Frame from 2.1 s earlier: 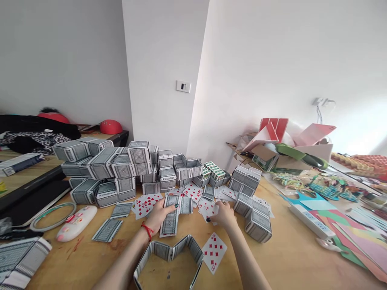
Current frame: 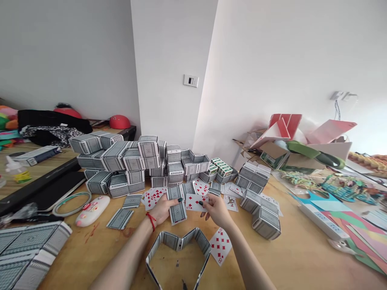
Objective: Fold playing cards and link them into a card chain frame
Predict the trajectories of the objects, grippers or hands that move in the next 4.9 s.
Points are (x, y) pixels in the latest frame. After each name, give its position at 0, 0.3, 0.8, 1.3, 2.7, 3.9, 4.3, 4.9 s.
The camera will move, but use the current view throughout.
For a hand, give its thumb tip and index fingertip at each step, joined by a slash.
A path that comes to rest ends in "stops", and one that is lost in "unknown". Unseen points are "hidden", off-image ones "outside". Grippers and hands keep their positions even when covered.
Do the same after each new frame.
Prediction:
linked folded playing cards: (178, 201) (179, 201) (180, 203) (181, 205) (192, 197) (192, 197) (192, 198) (193, 200)
red-suit playing card: (195, 202) (194, 204) (194, 211) (192, 213) (198, 206) (198, 207) (197, 208) (198, 210)
left hand: (183, 201)/(184, 192) (183, 201)/(184, 192) (184, 203)/(185, 192) (186, 204)/(187, 195) (183, 205)/(189, 199) (186, 214)/(192, 201) (186, 208)/(191, 202) (187, 209)/(193, 205)
right hand: (201, 201)/(203, 205) (200, 204)/(200, 207) (201, 209)/(202, 213) (193, 213)/(196, 218) (201, 202)/(202, 209) (200, 203)/(203, 212) (199, 206)/(204, 215) (199, 206)/(203, 215)

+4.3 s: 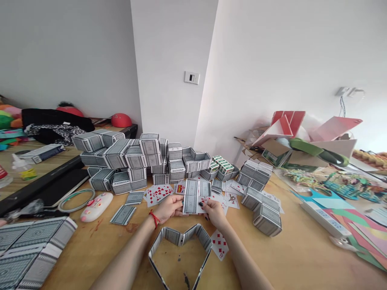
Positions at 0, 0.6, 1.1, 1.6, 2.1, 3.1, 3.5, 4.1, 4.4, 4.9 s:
linked folded playing cards: (193, 195) (195, 197) (193, 198) (192, 193) (195, 195) (194, 196) (196, 198) (189, 190) (187, 191) (183, 197)
red-suit playing card: (199, 205) (199, 207) (199, 207) (200, 199) (203, 205) (196, 207) (197, 207) (194, 198) (193, 199) (186, 205)
left hand: (188, 205)/(193, 199) (189, 206)/(194, 202) (189, 207)/(192, 205) (188, 200)/(183, 206) (192, 203)/(193, 205) (194, 205)/(193, 208) (193, 206)/(189, 209) (190, 201)/(189, 201) (190, 203)/(189, 192) (184, 197)/(184, 186)
right hand: (200, 202)/(205, 212) (200, 203)/(204, 212) (199, 204)/(203, 211) (205, 199)/(201, 200) (202, 203)/(200, 206) (197, 199)/(201, 208) (195, 208)/(202, 212) (209, 198)/(210, 200) (218, 211)/(222, 202) (218, 202)/(220, 201)

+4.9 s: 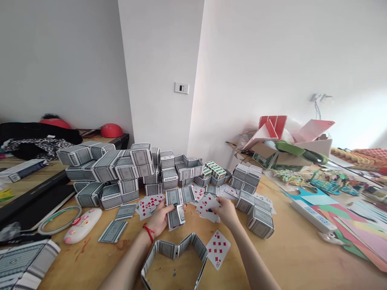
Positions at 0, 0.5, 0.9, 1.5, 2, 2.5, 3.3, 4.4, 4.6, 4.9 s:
linked folded playing cards: (177, 206) (175, 209) (174, 211) (173, 212) (176, 214) (176, 214) (170, 213) (176, 219) stops
red-suit playing card: (208, 206) (203, 205) (196, 207) (193, 209) (194, 213) (195, 213) (194, 217) (196, 211) stops
left hand: (177, 206)/(178, 195) (172, 202)/(170, 188) (172, 202)/(171, 191) (172, 204)/(174, 194) (175, 205)/(176, 194) (176, 207)/(177, 194) (172, 206)/(177, 198) (175, 209)/(179, 197) (175, 209)/(178, 196) (175, 207)/(176, 196)
right hand: (213, 209)/(214, 207) (205, 200)/(208, 207) (199, 205)/(200, 211) (196, 206)/(197, 214) (196, 208)/(199, 218) (197, 210)/(200, 220) (197, 213)/(200, 220) (198, 207)/(196, 213) (198, 205)/(196, 212) (197, 205)/(193, 209)

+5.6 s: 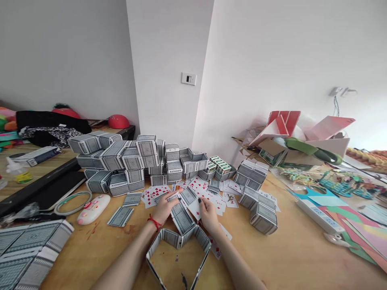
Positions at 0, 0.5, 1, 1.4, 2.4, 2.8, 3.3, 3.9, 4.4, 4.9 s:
linked folded playing cards: (183, 210) (183, 211) (184, 210) (188, 208) (186, 213) (186, 215) (186, 215) (185, 215) (189, 215) (189, 216)
left hand: (180, 200)/(182, 190) (181, 200)/(183, 189) (180, 199)/(182, 190) (181, 203)/(185, 189) (181, 201)/(181, 199) (181, 202)/(179, 202) (180, 202)/(179, 202) (180, 202)/(179, 197) stops
right hand: (199, 200)/(195, 202) (196, 201)/(195, 199) (195, 204)/(196, 209) (199, 198)/(199, 201) (199, 200)/(200, 208) (198, 201)/(201, 211) (197, 202)/(201, 212) (196, 203)/(199, 212) stops

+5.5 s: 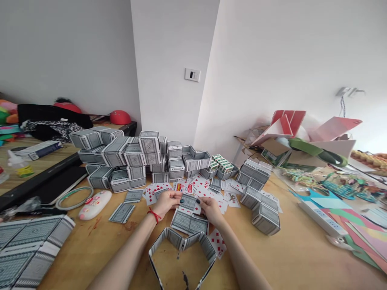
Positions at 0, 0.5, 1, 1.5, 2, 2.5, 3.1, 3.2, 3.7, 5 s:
linked folded playing cards: (190, 215) (189, 217) (189, 217) (188, 216) (189, 218) (189, 218) (186, 222) (185, 222) (185, 221) (191, 198)
red-suit playing card: (197, 206) (196, 206) (196, 207) (196, 206) (193, 206) (193, 207) (189, 211) (188, 211) (187, 209) hidden
left hand: (184, 201)/(184, 195) (186, 204)/(184, 205) (186, 205)/(184, 206) (184, 203)/(186, 202) (186, 205)/(189, 202) (186, 205)/(189, 202) (185, 197)/(186, 198) (185, 198)/(186, 200) (183, 196)/(184, 196) (177, 191)/(178, 187)
right hand: (197, 199)/(199, 208) (197, 204)/(203, 213) (197, 205)/(202, 214) (199, 207)/(198, 208) (191, 206)/(195, 209) (191, 205)/(194, 209) (191, 206)/(192, 207) (190, 208)/(192, 208) (187, 216)/(190, 213) (197, 199)/(200, 208)

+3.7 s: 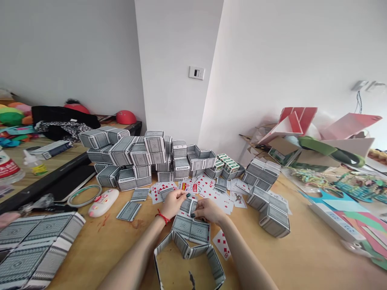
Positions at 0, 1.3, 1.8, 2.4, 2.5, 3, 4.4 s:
linked folded playing cards: (190, 221) (197, 197) (198, 199) (195, 202) (195, 203) (195, 201) (197, 199)
left hand: (188, 196)/(189, 195) (182, 190)/(184, 186) (185, 195)/(185, 190) (186, 197)/(188, 195) (186, 197)/(188, 195) (188, 197)/(187, 189) (187, 192)/(186, 193)
right hand: (192, 215)/(196, 213) (202, 198)/(206, 207) (202, 199)/(200, 198) (199, 201)/(197, 199) (199, 201)/(196, 198) (199, 200)/(198, 198) (202, 196)/(200, 193)

